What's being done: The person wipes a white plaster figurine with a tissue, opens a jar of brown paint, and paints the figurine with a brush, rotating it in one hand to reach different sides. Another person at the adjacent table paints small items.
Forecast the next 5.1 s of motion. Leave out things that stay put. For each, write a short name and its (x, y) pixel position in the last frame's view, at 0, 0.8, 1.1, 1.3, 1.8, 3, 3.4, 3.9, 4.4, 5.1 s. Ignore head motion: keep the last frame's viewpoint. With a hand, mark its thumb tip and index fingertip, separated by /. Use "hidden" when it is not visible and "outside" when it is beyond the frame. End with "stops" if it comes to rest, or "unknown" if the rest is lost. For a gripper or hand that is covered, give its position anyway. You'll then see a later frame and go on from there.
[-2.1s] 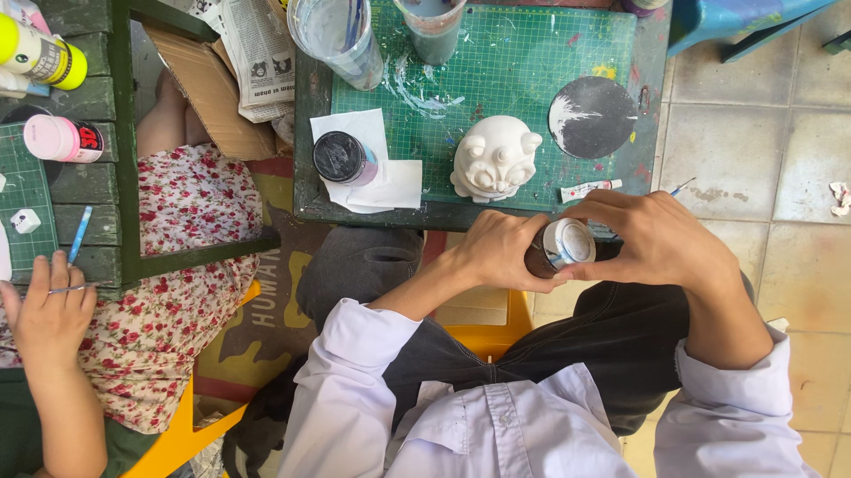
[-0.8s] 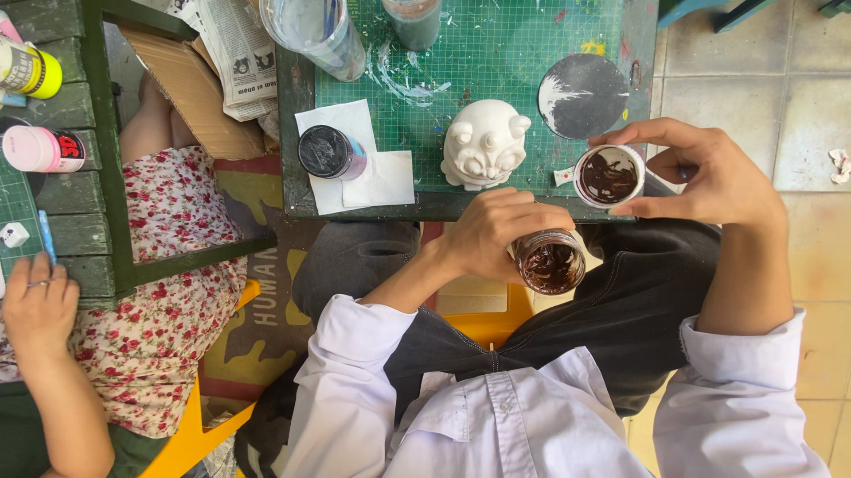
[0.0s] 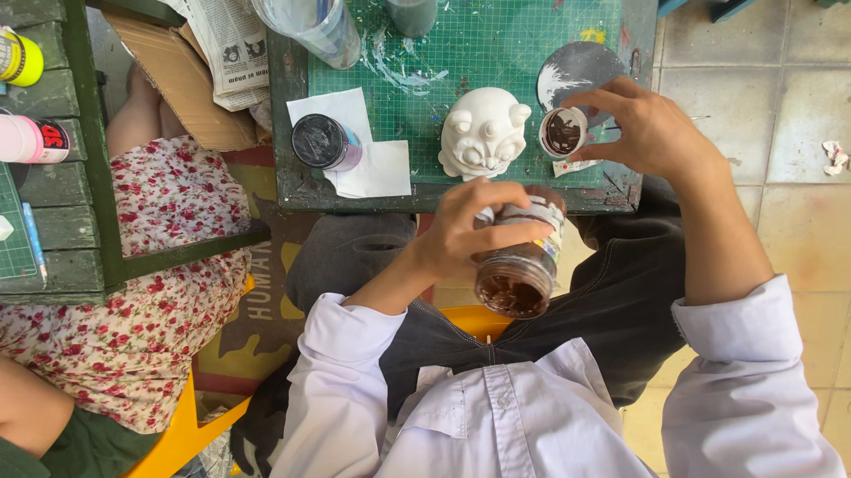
brown paint jar: (521, 259) (398, 130) (411, 139) (405, 127) (414, 105) (406, 137) stops
thin blue paintbrush: hidden (687, 104) (682, 89) (666, 87) (621, 82) (490, 125) (459, 127) (447, 132) (448, 130) (612, 105)
left hand: (540, 266)/(541, 233) (431, 152)/(394, 106) (437, 159)/(400, 118) (433, 147)/(391, 105) (441, 126)/(399, 76) (378, 100)/(370, 98) (346, 79)/(376, 106) (381, 67)/(404, 94) (392, 68)/(411, 92) (373, 85)/(406, 101)
right hand: (575, 160)/(567, 100) (571, 151)/(563, 86) (573, 100)/(575, 81) (586, 81)/(580, 55) (640, 78)/(619, 54) (526, 130)/(519, 134) (475, 121)/(476, 126) (446, 137)/(453, 131) (444, 133)/(454, 128) (689, 66)/(654, 106)

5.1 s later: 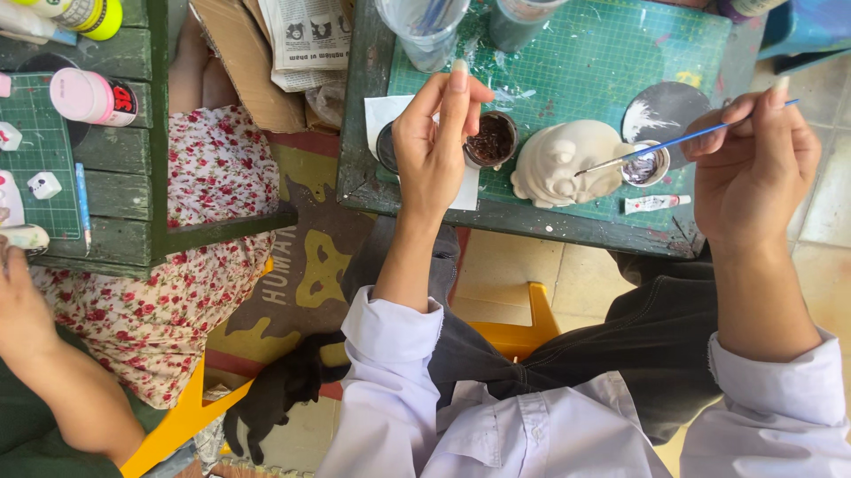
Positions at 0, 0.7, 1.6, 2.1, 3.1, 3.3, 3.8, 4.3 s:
thin blue paintbrush: (685, 138) (694, 172) (679, 202) (652, 340) outside outside (718, 455) (682, 389)
white plaster figurine: (569, 163) (569, 163) (578, 180) (487, 194) outside outside (816, 466) (689, 357)
left hand: (462, 78)/(487, 101) (587, 210)/(584, 123) (540, 194)/(567, 122) (485, 198)/(496, 134) (786, 429)/(845, 336) outside (754, 393)/(790, 308) (642, 317)/(669, 236)
right hand: (780, 111)/(732, 146) (785, 110)/(740, 156) (768, 154)/(725, 182) (702, 367)/(679, 362) outside outside outside (746, 400)/(709, 408)

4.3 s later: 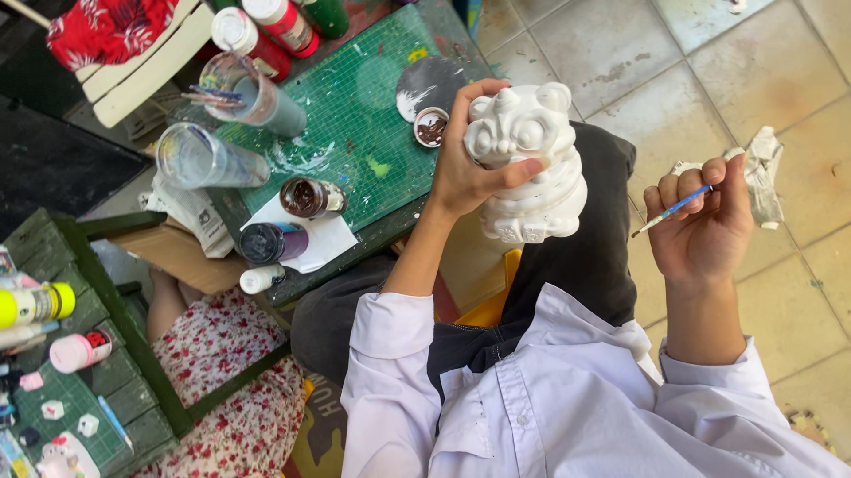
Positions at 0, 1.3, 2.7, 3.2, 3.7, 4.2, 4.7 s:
thin blue paintbrush: (678, 206) (473, 115) (490, 156) (503, 166) (512, 175) (514, 171) (508, 180)
white plaster figurine: (527, 161) (391, 166) (379, 196) hidden hidden hidden hidden
left hand: (531, 169)/(506, 91) (363, 182)/(346, 132) (346, 206)/(340, 155) unknown
right hand: (743, 167)/(711, 201) (462, 72)/(465, 98) (517, 79)/(510, 122) (556, 102)/(539, 122) (561, 132)/(539, 146) (565, 134)/(542, 148) (562, 147)/(536, 158)

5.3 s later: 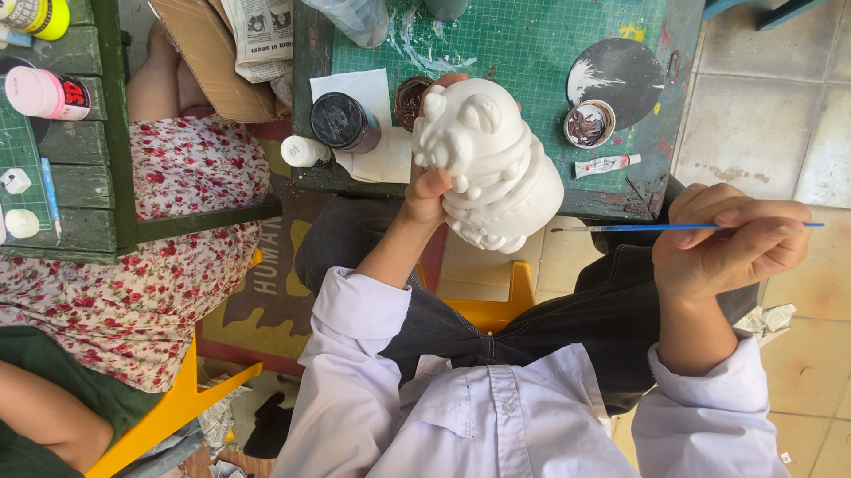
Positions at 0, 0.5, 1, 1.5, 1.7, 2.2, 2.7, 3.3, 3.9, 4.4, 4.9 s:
thin blue paintbrush: (685, 227) (673, 247) (671, 255) (666, 256) (661, 254) (659, 251) (664, 252) (664, 247) (669, 247) (714, 202) (720, 189)
white plaster figurine: hidden hidden hidden hidden hidden hidden hidden hidden hidden (501, 152) (534, 147)
right hand: (786, 234)/(730, 220) (769, 286)/(722, 246) (765, 294)/(719, 253) (756, 291)/(710, 256) (749, 288)/(706, 252) (744, 290)/(706, 251) (751, 289)/(710, 253) (749, 282)/(709, 247) (756, 278)/(713, 247) (828, 204)/(755, 206) (834, 185)/(770, 200)

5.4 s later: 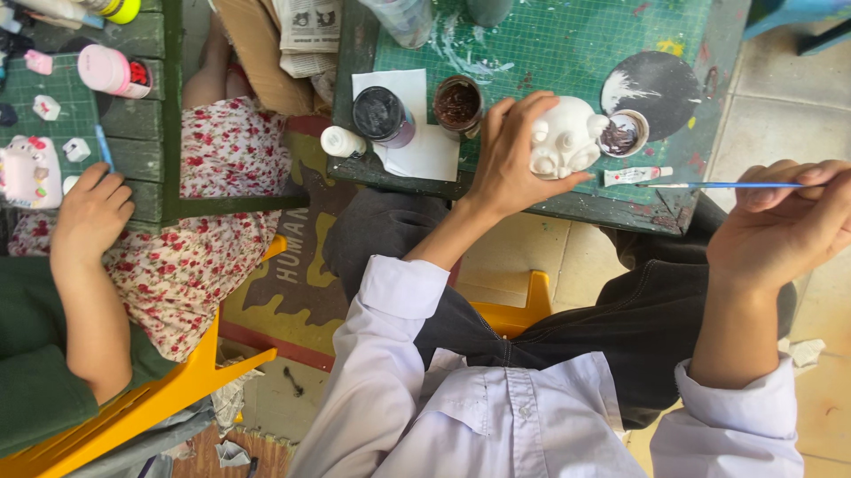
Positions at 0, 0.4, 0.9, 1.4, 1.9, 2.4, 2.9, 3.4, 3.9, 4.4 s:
thin blue paintbrush: (745, 186) (711, 168) (712, 163) (746, 194) (715, 249) (705, 272) (692, 259) (749, 226) (718, 159) (568, 76)
white plaster figurine: (564, 138) (562, 133) (555, 128) (542, 154) (510, 158) (506, 164) (508, 166) (547, 150) (555, 142) (508, 156)
left hand: (581, 180)/(551, 102) (589, 177)/(557, 94) (589, 163)/(546, 95) (503, 160)/(501, 77) (451, 161)/(469, 73) (451, 171)/(465, 78) (456, 173)/(465, 79) (577, 189)/(526, 124) (582, 178)/(542, 118) (551, 184)/(538, 143)
right hand: outside/(792, 205) (789, 164)/(762, 196) (786, 157)/(759, 178) (837, 173)/(786, 207) (818, 265)/(766, 249) (800, 312)/(753, 282) (792, 289)/(746, 267) outside/(807, 248) (802, 178)/(749, 185) (608, 58)/(586, 74)

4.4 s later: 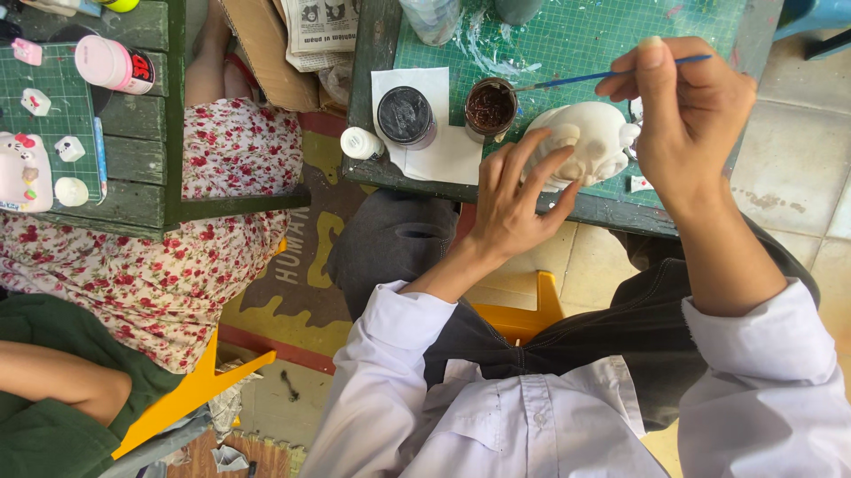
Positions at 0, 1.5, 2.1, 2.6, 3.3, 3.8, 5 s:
thin blue paintbrush: (609, 74) (543, 82) (525, 86) (520, 91) (514, 97) (526, 87) hidden
left hand: (575, 185)/(568, 143) (582, 210)/(597, 205) (592, 215)/(604, 210) (590, 214)/(601, 213) (589, 216)/(598, 215) (593, 219)/(603, 218) (606, 228)/(616, 226)
right hand: (656, 56)/(628, 72) (561, 68)/(569, 80) (502, 92)/(527, 90) (508, 93)/(526, 89) (511, 91)/(529, 88) (507, 91)/(527, 90) (514, 103)/(524, 96)

